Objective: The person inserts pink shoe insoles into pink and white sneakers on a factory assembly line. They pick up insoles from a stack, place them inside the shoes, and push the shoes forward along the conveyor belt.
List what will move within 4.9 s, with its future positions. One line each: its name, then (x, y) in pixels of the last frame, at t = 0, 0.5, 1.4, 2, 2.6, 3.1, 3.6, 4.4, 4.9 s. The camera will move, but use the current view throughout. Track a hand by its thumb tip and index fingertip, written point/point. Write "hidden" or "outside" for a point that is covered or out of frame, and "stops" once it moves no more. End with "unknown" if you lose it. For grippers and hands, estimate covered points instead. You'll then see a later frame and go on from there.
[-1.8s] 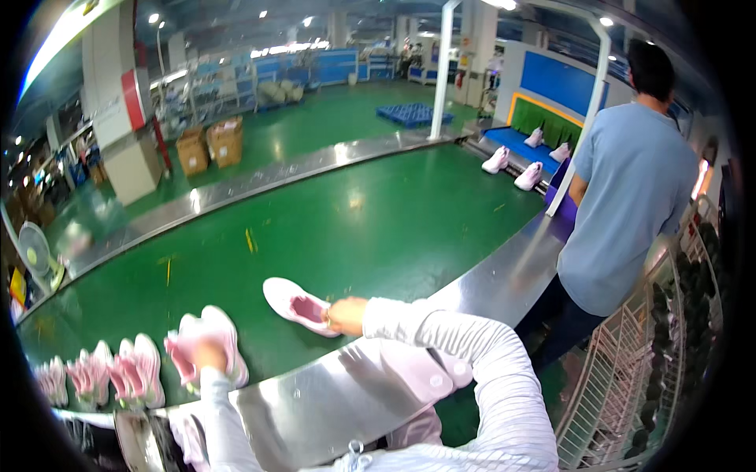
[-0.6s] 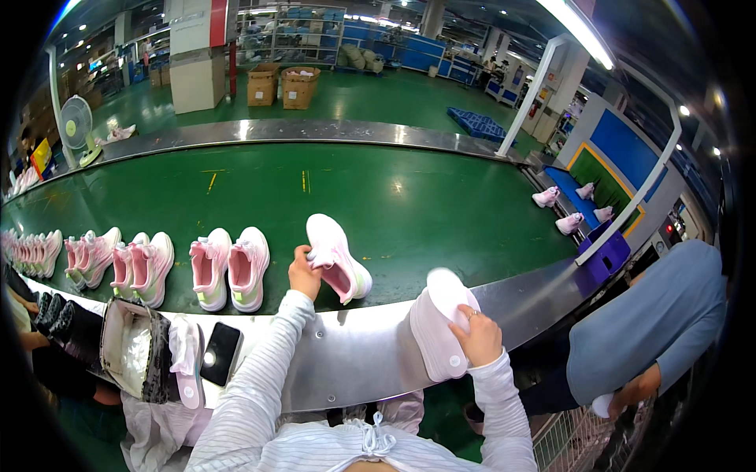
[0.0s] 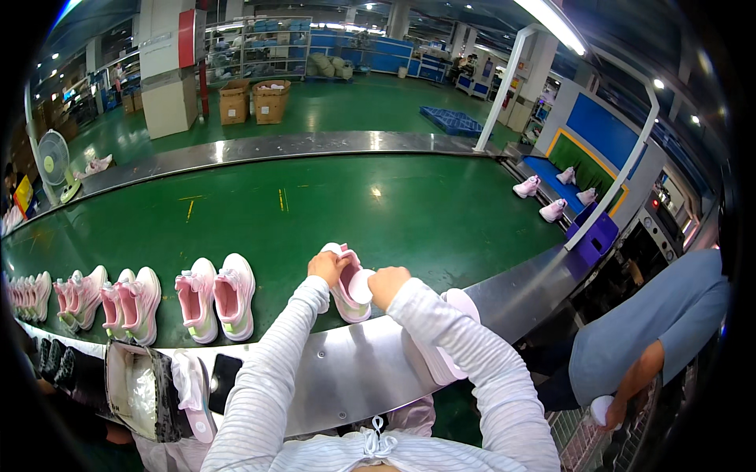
pink and white sneaker: (347, 283) (338, 279) (340, 266) (331, 277) (333, 282) (323, 288) (332, 283) (315, 275) (315, 275)
pink and white sneaker: hidden hidden (500, 221) (500, 221) (483, 221) (371, 269) (357, 278) (359, 278) (342, 276)
pink insole: (463, 307) (463, 307) (463, 307) (463, 307) (463, 307) (463, 307) (472, 317) (426, 308) hidden
left hand: (349, 259)/(339, 264) (335, 268)/(327, 270) (327, 261)/(327, 264) (321, 299)/(315, 296) (330, 294)/(329, 288) (310, 317)/(312, 311) (323, 276)/(315, 254) (355, 255)/(346, 259) (340, 260)/(334, 263)
right hand: (375, 293)/(380, 290) (343, 288)/(348, 288) (321, 281)/(323, 279) (428, 228)/(427, 227) (487, 233)/(489, 228) (369, 293)/(355, 271) (471, 307)/(480, 284) (427, 305)/(422, 307) (334, 275)/(343, 274)

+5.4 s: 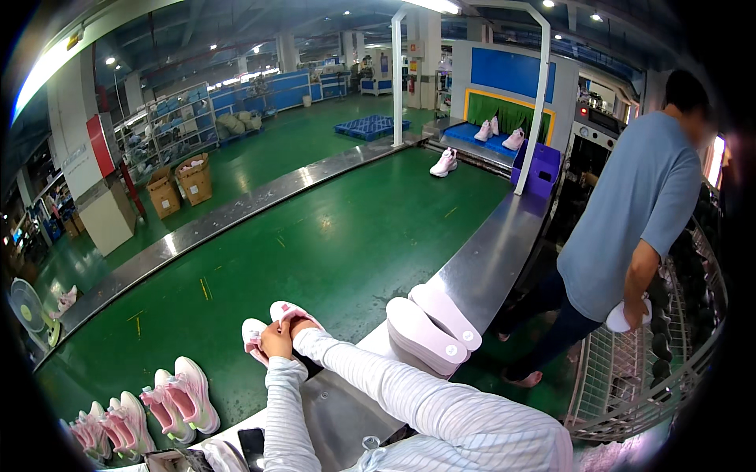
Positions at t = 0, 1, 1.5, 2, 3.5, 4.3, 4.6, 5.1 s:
pink and white sneaker: (256, 341) (256, 341) (256, 344) (249, 345) (237, 371) stops
pink and white sneaker: (295, 321) (294, 338) (289, 340) (272, 350) (262, 357) stops
pink and white sneaker: (493, 171) (493, 171) (493, 171) (438, 200) (315, 320) (302, 318) (301, 312) (307, 305)
left hand: (285, 318)/(283, 325) (299, 351)/(297, 349) (277, 366)/(276, 363) (255, 373)/(253, 369) (318, 328)/(293, 321) (294, 317)/(290, 305) (295, 318)/(296, 306) (289, 307)/(289, 303)
right hand: (284, 324)/(288, 326) (383, 394)/(381, 392) (389, 395)/(386, 393) (435, 200)/(437, 194) (429, 335)/(428, 310) (299, 329)/(304, 325) (295, 327)/(291, 320) (291, 324)/(288, 318)

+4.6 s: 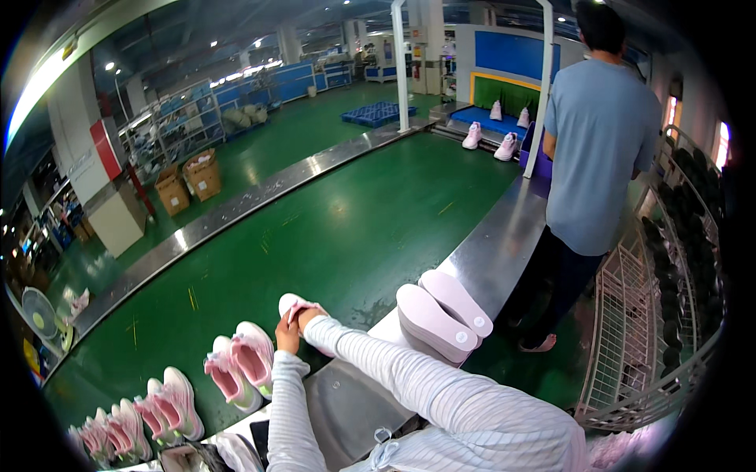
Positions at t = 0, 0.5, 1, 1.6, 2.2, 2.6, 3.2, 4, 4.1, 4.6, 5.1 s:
pink and white sneaker: (298, 313) (300, 305) (300, 326) (292, 333) (292, 334) (295, 335) (294, 342) (283, 339) (288, 339) (273, 335) (273, 335)
pink and white sneaker: (443, 149) (443, 149) (443, 149) (443, 149) (443, 149) (443, 149) (431, 201) (320, 312) (327, 316) (319, 323) (322, 320)
pink insole: (456, 302) (456, 302) (456, 302) (456, 302) (456, 302) (456, 302) (456, 302) (456, 302) (456, 302) (454, 295) (356, 305)
left hand: (296, 317)/(297, 304) (289, 306)/(290, 301) (304, 336)/(303, 335) (294, 353)/(295, 351) (298, 356)/(294, 354) (316, 357)/(298, 347) (321, 363)/(284, 359) (307, 360)/(284, 354) (306, 359)/(281, 349) (329, 331)/(321, 319) (304, 304)/(299, 305)
right hand: (297, 326)/(293, 318) (293, 322)/(290, 316) (387, 387)/(383, 382) (383, 389)/(381, 385) (389, 389)/(386, 384) (450, 275)/(439, 275) (439, 202)/(440, 193) (337, 365)/(320, 348) (364, 348)/(346, 330) (459, 313)/(457, 277) (360, 302)/(356, 307)

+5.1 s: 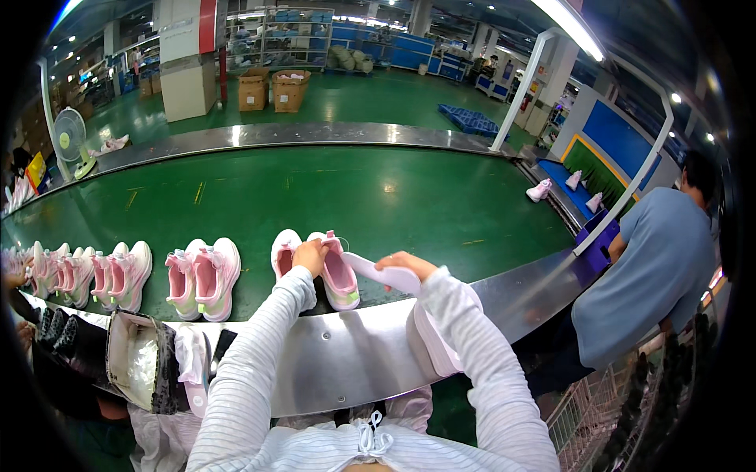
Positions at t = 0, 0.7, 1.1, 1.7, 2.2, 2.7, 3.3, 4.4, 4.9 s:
pink and white sneaker: (285, 254) (285, 254) (285, 254) (285, 254) (277, 257) (274, 259) (258, 275) stops
pink and white sneaker: (334, 270) (327, 265) (332, 263) (323, 268) (312, 272) (306, 267) (292, 273) stops
left hand: (327, 247)/(322, 246) (326, 251)/(319, 258) (326, 251)/(318, 254) (315, 291)/(313, 285) (306, 293)/(304, 290) (296, 279)/(292, 277) (381, 302)/(377, 289) (369, 313)/(360, 292) (365, 322)/(354, 305)
right hand: (381, 273)/(374, 276) (312, 268)/(315, 257) (309, 266)/(313, 261) (374, 359)/(373, 353) (373, 359)/(372, 354) (375, 361)/(374, 356) (382, 357)/(382, 354) (489, 221)/(494, 212) (486, 226)/(492, 216)

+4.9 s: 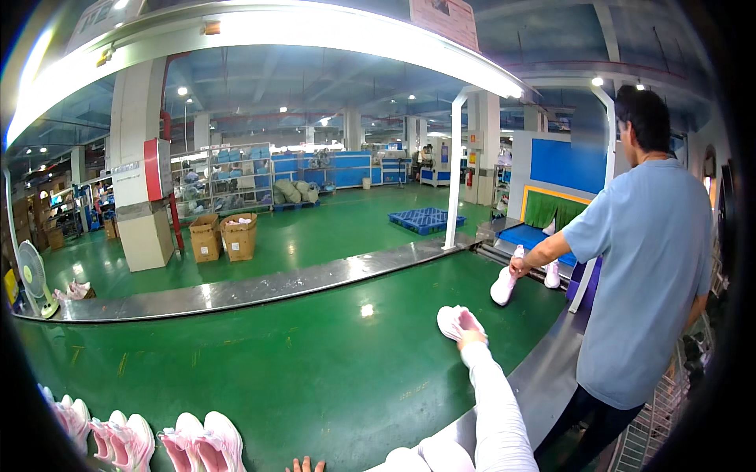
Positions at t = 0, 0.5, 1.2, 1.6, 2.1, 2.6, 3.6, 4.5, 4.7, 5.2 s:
pink and white sneaker: (461, 324) (299, 441) (278, 452) (285, 448) (275, 443) (286, 436) (306, 431) (292, 437) (314, 442) (316, 426)
pink insole: (405, 460) (405, 460) (421, 467) (325, 435) hidden hidden hidden hidden hidden hidden
left hand: outside/(317, 463) (330, 460)/(321, 440) (306, 426)/(285, 408) (295, 405)/(293, 412) (294, 419)/(294, 413) (299, 415)/(300, 410) (296, 440)/(293, 440) (288, 448)/(283, 447) (311, 436)/(307, 430) (322, 450)/(304, 437)
right hand: (457, 336)/(462, 322) (326, 455)/(323, 442) outside/(437, 458) (347, 447)/(350, 444) (300, 423)/(304, 423) (308, 428)/(310, 428) outside outside outside (487, 331)/(484, 330)

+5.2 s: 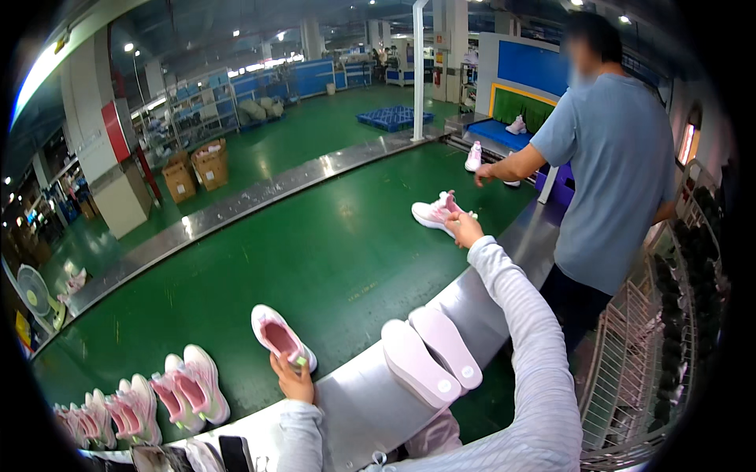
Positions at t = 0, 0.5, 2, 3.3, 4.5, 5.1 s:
pink and white sneaker: (282, 339) (277, 348) (247, 356) stops
pink and white sneaker: (438, 214) (439, 220) (316, 335) (298, 343) (287, 344) (284, 352)
pink insole: (445, 347) (445, 347) (383, 331) (299, 339) hidden hidden
left hand: (305, 365)/(286, 354) (303, 381)/(283, 373) (296, 316)/(297, 316) (292, 326)/(286, 321) (289, 363)/(286, 361) (314, 347)/(306, 338)
right hand: (448, 223)/(446, 223) (442, 233)/(443, 223) (400, 339)/(398, 337) (303, 350)/(301, 341) (378, 404)/(375, 401) (386, 403)/(383, 402)

